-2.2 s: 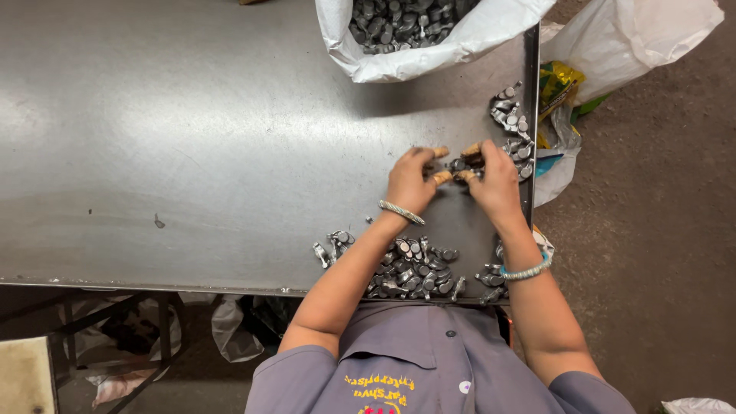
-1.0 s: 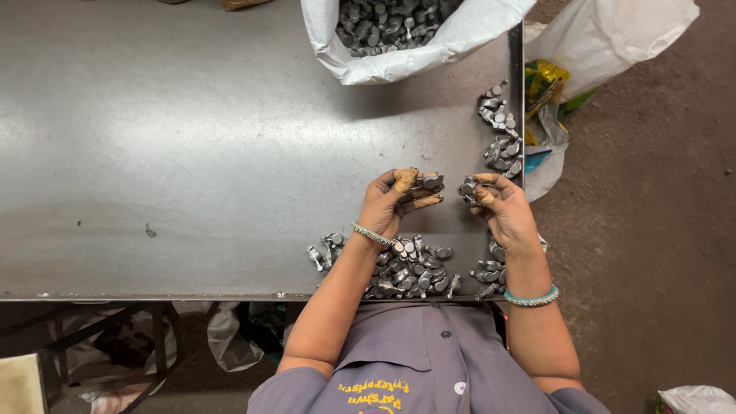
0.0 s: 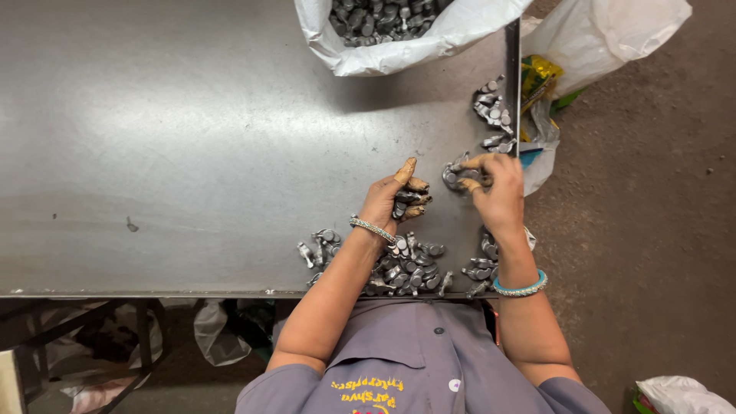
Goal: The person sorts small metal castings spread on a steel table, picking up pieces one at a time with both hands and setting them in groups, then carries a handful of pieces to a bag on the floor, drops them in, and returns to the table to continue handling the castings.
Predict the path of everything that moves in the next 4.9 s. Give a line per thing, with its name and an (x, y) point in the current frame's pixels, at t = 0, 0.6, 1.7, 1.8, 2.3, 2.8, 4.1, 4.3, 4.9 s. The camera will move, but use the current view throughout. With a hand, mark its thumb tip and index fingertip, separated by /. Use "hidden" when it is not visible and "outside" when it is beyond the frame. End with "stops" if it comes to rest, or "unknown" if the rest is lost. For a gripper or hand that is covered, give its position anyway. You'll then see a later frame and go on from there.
handful of small metal castings: (407, 202) (408, 206) (420, 212) (422, 211) (409, 206) (397, 202) hidden hidden hidden
small metal casting: (469, 176) (491, 172) hidden hidden hidden hidden hidden hidden hidden
small metal casting: hidden hidden hidden hidden hidden hidden (455, 163) (449, 166) (467, 197)
left hand: (408, 167)/(418, 181) (410, 172)/(420, 186) (422, 181)/(436, 189) (424, 181)/(439, 189) (413, 176)/(427, 180) (396, 165)/(418, 179) (414, 56)/(404, 32) (436, 155)/(432, 128) (445, 199)/(448, 199)
right hand: (468, 183)/(465, 163) (501, 179)/(509, 157) (488, 181)/(492, 160) (489, 185)/(490, 164) (472, 183)/(472, 168) (464, 178)/(465, 163) (453, 177)/(455, 156) (452, 166)/(451, 152) (480, 197)/(474, 185)

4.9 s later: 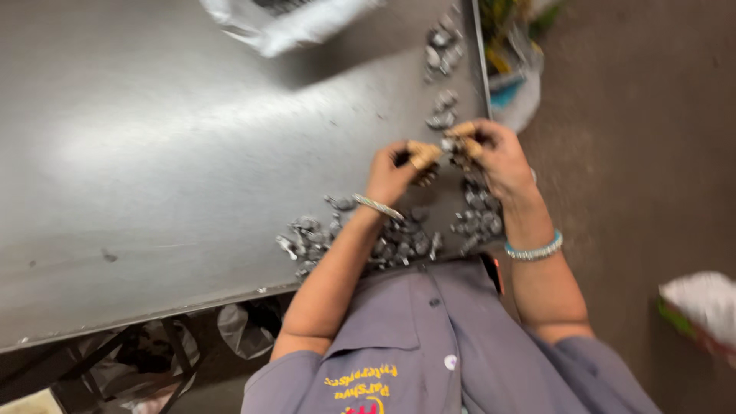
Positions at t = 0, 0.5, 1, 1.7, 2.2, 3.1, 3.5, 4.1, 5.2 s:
small metal casting: (451, 147) (442, 165) (392, 168) hidden hidden hidden hidden hidden hidden
small metal casting: (440, 120) (440, 120) (440, 120) (440, 143) (444, 143) (395, 174) hidden hidden hidden
small metal casting: (444, 100) (444, 100) (444, 100) (444, 100) (444, 100) (450, 130) (446, 140) hidden hidden
small metal casting: hidden (432, 69) (432, 69) (432, 69) (432, 69) (432, 69) (432, 69) (439, 97) (416, 159)
left hand: (428, 155)/(432, 154) (419, 168)/(425, 167) (367, 155)/(382, 158) (389, 157)/(395, 162) (400, 145)/(417, 155) (397, 143)/(414, 153) (396, 136)/(419, 147) (410, 156)/(417, 142) (402, 140)/(426, 145)
right hand: (463, 145)/(455, 134) (458, 164)/(454, 155) (449, 141)/(456, 114) (448, 151)/(453, 131) (460, 144)/(455, 136) (464, 130)/(464, 116) (459, 137)/(446, 127) (441, 103)/(443, 82) (448, 136)/(443, 120)

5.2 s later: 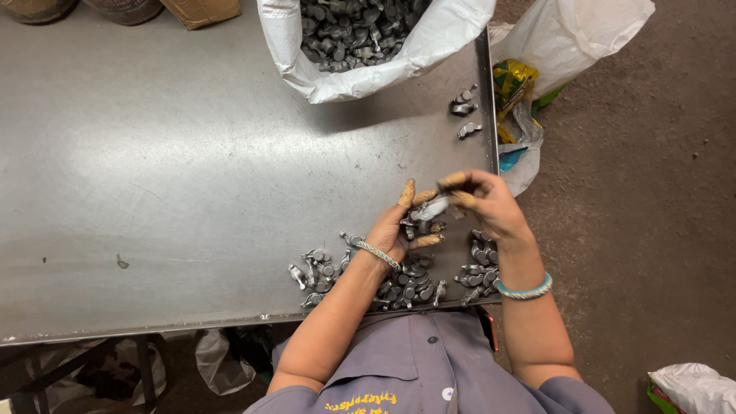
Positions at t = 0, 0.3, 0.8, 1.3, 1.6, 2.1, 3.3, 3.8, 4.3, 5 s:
small metal casting: (469, 130) (461, 131) (473, 165) (466, 185) (464, 193) hidden hidden hidden hidden hidden
handful of small metal castings: (415, 225) (411, 221) (415, 223) (417, 224) (416, 225) (372, 208) hidden hidden hidden hidden
small metal casting: (462, 108) (462, 108) (462, 108) (462, 108) (462, 108) (462, 108) (450, 205) (370, 231) (368, 220) hidden
small metal casting: (466, 94) (466, 94) (466, 94) (466, 94) (466, 94) (466, 94) (466, 94) (398, 186) (412, 192) (425, 211)
left hand: (412, 190)/(434, 198) (412, 193)/(429, 198) (417, 193)/(434, 202) (404, 183)/(440, 203) (403, 184)/(438, 203) (351, 169)/(390, 183) (432, 214)/(433, 200) (370, 188)/(387, 204) (394, 220)/(385, 201) (402, 215)/(403, 220)
right hand: (456, 193)/(452, 177) (470, 141)/(460, 126) (487, 173)/(484, 152) (481, 192)/(482, 169) (475, 200)/(485, 172) (431, 211)/(426, 193) (466, 213)/(463, 192) (417, 201)/(406, 184) (425, 193)/(423, 176) (438, 212)/(432, 199)

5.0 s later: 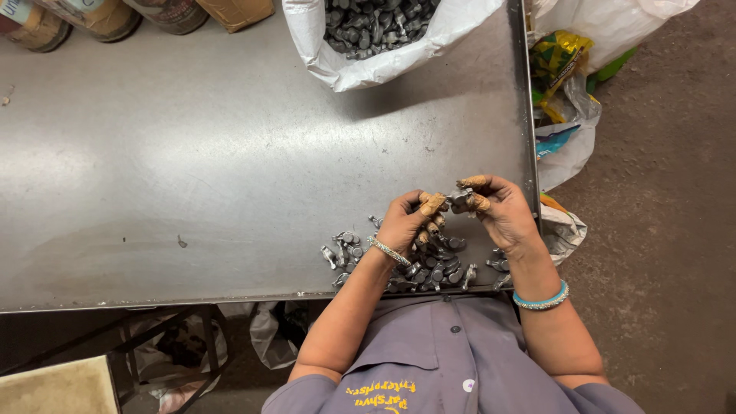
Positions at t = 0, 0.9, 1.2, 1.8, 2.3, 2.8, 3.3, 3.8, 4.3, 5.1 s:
pile of small metal castings: (421, 265) (421, 265) (421, 265) (395, 250) (383, 204) (385, 191) (379, 180) (306, 218) (246, 255) (232, 386)
left hand: (436, 201)/(438, 206) outside (379, 179)/(362, 149) (391, 274)/(374, 206) (384, 210)/(365, 143) (384, 203)/(366, 161) (393, 157)/(393, 128) (328, 130)/(351, 123) (265, 186)/(286, 156) (243, 365)/(244, 336)
right hand: (474, 197)/(469, 184) (439, 270)/(447, 229) (443, 285)/(467, 220) (437, 277)/(458, 210) (429, 232)/(440, 155) (420, 219)/(436, 152) (409, 162)/(396, 132) (364, 177)/(347, 151) (338, 175)/(323, 145) (331, 236)/(305, 217)

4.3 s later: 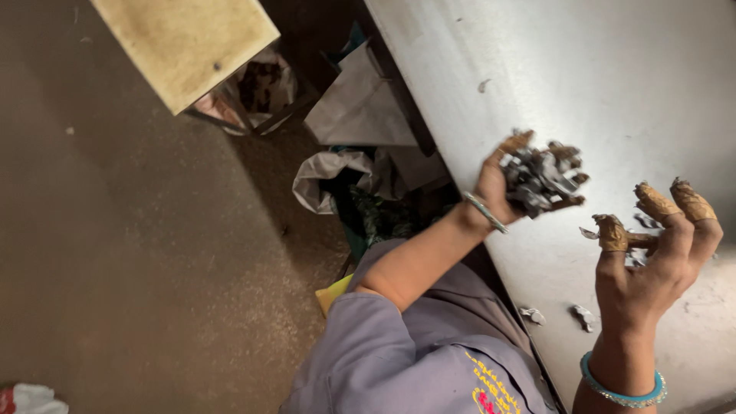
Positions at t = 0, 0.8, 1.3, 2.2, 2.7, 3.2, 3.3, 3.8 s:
pile of small metal castings: (541, 178) (326, 183) (322, 180) hidden hidden hidden hidden hidden
handful of small metal castings: (639, 239) (639, 239) (639, 239) (639, 239) (634, 245) (580, 252) (574, 272) (557, 276)
left hand: (521, 128)/(563, 138) (297, 165)/(322, 153) (299, 165)/(316, 154) (374, 213)/(363, 210) (352, 234)/(326, 231) (463, 287)/(494, 247) (466, 293)/(516, 246) (482, 257)/(552, 188)
right hand: (604, 217)/(645, 195) (485, 213)/(500, 181) (486, 230)/(505, 200) (464, 222)/(480, 197) (618, 224)/(649, 218) (534, 236)/(554, 226) (521, 251)/(546, 234) (491, 303)/(579, 287)

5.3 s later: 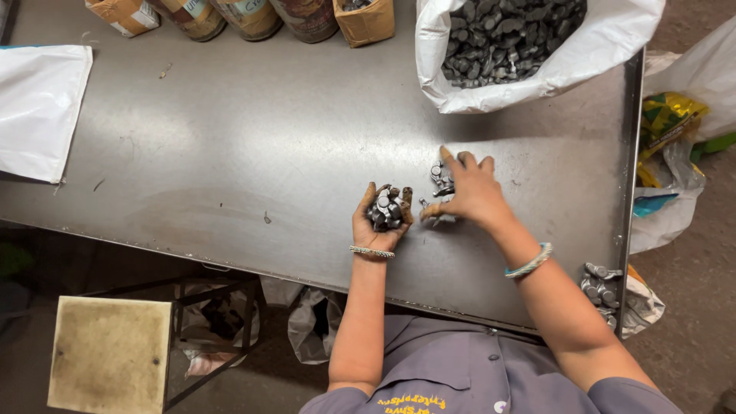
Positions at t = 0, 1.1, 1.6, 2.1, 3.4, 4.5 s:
handful of small metal castings: (388, 208) (415, 208) (389, 211) (392, 211) (404, 216) (278, 328)
left hand: (370, 184)/(383, 187) (388, 180)/(419, 175) (361, 192)/(388, 188) (365, 190)/(391, 183) (384, 187)/(414, 180) (261, 343)/(265, 312)
right hand: (428, 216)/(439, 152) (433, 205)/(424, 191) (465, 251)/(458, 233) (438, 235)/(434, 217) (422, 213)/(405, 197) (370, 262)/(348, 234)

